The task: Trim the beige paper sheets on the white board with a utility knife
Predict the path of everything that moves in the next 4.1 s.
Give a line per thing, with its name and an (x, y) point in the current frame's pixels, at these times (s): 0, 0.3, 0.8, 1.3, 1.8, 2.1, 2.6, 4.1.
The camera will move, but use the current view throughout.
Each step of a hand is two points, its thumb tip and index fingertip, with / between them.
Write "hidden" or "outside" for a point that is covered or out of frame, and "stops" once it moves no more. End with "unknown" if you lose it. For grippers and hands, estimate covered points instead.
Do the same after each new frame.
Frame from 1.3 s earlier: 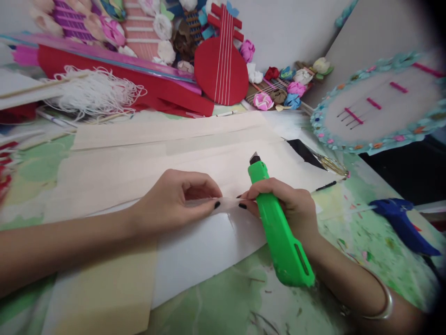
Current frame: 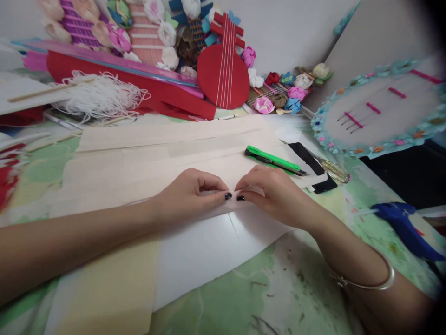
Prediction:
left hand: (230, 196)/(231, 205) (237, 196)/(231, 206) (236, 196)/(229, 208) (237, 196)/(232, 208) (237, 197)/(233, 208) (236, 197)/(233, 208) (236, 204)/(230, 205) (231, 209)/(219, 212)
right hand: (243, 194)/(235, 198) (241, 194)/(236, 203) (246, 196)/(236, 210) (246, 197)/(237, 212) (242, 196)/(232, 211) (240, 196)/(235, 211) (240, 201)/(236, 201) (242, 202)/(235, 208)

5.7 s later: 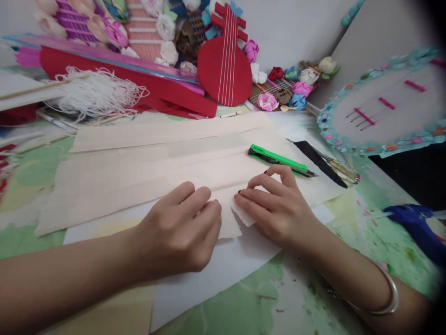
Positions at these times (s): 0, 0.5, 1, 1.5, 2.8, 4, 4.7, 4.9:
left hand: (216, 210)/(206, 229) (215, 214)/(211, 224) (216, 200)/(217, 198) (212, 201)/(212, 206) (210, 206)/(204, 221) (207, 195)/(207, 207) (207, 194)/(209, 201) (205, 196)/(211, 201)
right hand: (246, 201)/(239, 206) (248, 204)/(243, 213) (252, 195)/(248, 205) (240, 193)/(240, 196) (242, 195)/(238, 199) (240, 188)/(236, 189) stops

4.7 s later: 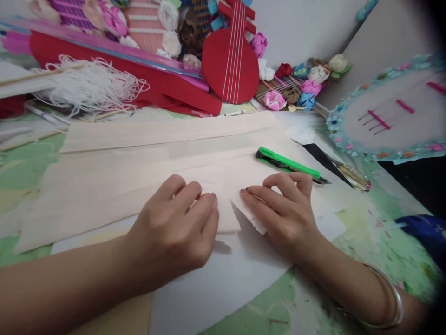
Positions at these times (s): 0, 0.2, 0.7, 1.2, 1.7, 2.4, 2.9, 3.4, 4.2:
large beige paper sheet: (190, 170) (190, 171) (191, 170) (190, 170) (190, 171) (191, 168) (193, 154) (197, 152) (198, 151)
left hand: (213, 205)/(214, 211) (211, 206)/(216, 210) (213, 205)/(214, 211) (213, 205)/(214, 214) (212, 202)/(209, 215) (204, 195)/(204, 208) (195, 178)/(205, 188) (208, 178)/(198, 187) (209, 182)/(191, 186)
right hand: (252, 196)/(245, 200) (251, 196)/(245, 198) (239, 197)/(238, 203) (235, 197)/(238, 206) (238, 192)/(234, 194) (242, 188)/(238, 193) (251, 187)/(239, 181) (253, 185)/(241, 186) (254, 186)/(241, 186)

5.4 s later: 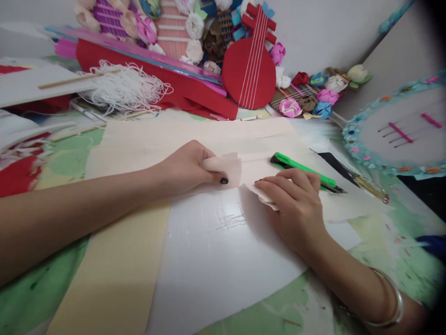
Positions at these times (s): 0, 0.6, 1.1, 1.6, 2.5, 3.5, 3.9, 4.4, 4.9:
large beige paper sheet: (220, 152) (220, 152) (220, 153) (220, 153) (221, 153) (221, 158) (221, 158) (222, 162) (219, 162)

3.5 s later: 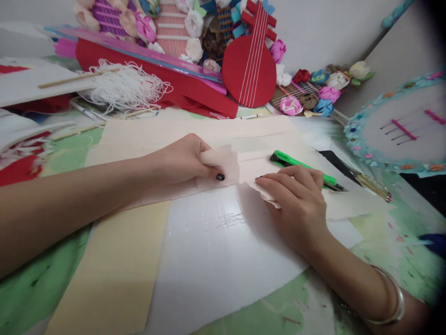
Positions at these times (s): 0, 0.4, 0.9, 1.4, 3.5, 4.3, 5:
large beige paper sheet: (220, 156) (220, 156) (221, 161) (219, 160) (216, 148) (221, 143) (221, 143)
left hand: (220, 181)/(217, 179) (222, 180)/(217, 179) (224, 149)/(219, 146) (184, 134)/(173, 124) (188, 99)/(165, 103) (241, 208)/(242, 204) (242, 283)/(264, 224)
right hand: (273, 187)/(258, 185) (273, 187)/(259, 185) (274, 188)/(258, 185) (266, 187)/(256, 185) (288, 183)/(278, 173) (297, 167)/(286, 166) (319, 157)/(310, 159)

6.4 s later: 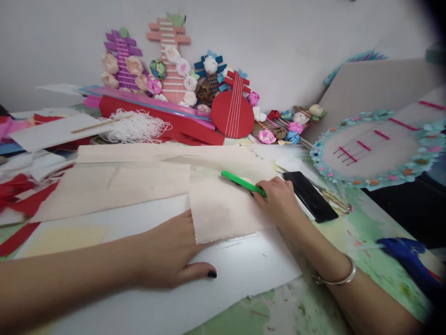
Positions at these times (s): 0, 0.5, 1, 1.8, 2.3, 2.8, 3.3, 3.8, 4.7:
green utility knife: (245, 184) (291, 172) (305, 176) (289, 175) (302, 181) (305, 185) stops
large beige paper sheet: (191, 180) (191, 180) (191, 180) (191, 180) (191, 180) (189, 183) (188, 184) (190, 191) (202, 186)
white board: (162, 265) (147, 281) stops
left hand: (214, 272)/(239, 230) (213, 265)/(226, 245) (215, 280)/(242, 238) (214, 289)/(248, 232) (217, 278)/(242, 237) (209, 280)/(212, 269) (207, 239)/(212, 206) (206, 237)/(217, 206) (189, 144)/(188, 138)
right hand: (256, 192)/(255, 193) (301, 181)/(303, 183) (318, 187)/(319, 188) (300, 184)/(293, 186) (313, 183)/(309, 181) (265, 198)/(259, 183) (277, 185)/(277, 173) (290, 195)/(283, 184) (291, 194)/(285, 191)

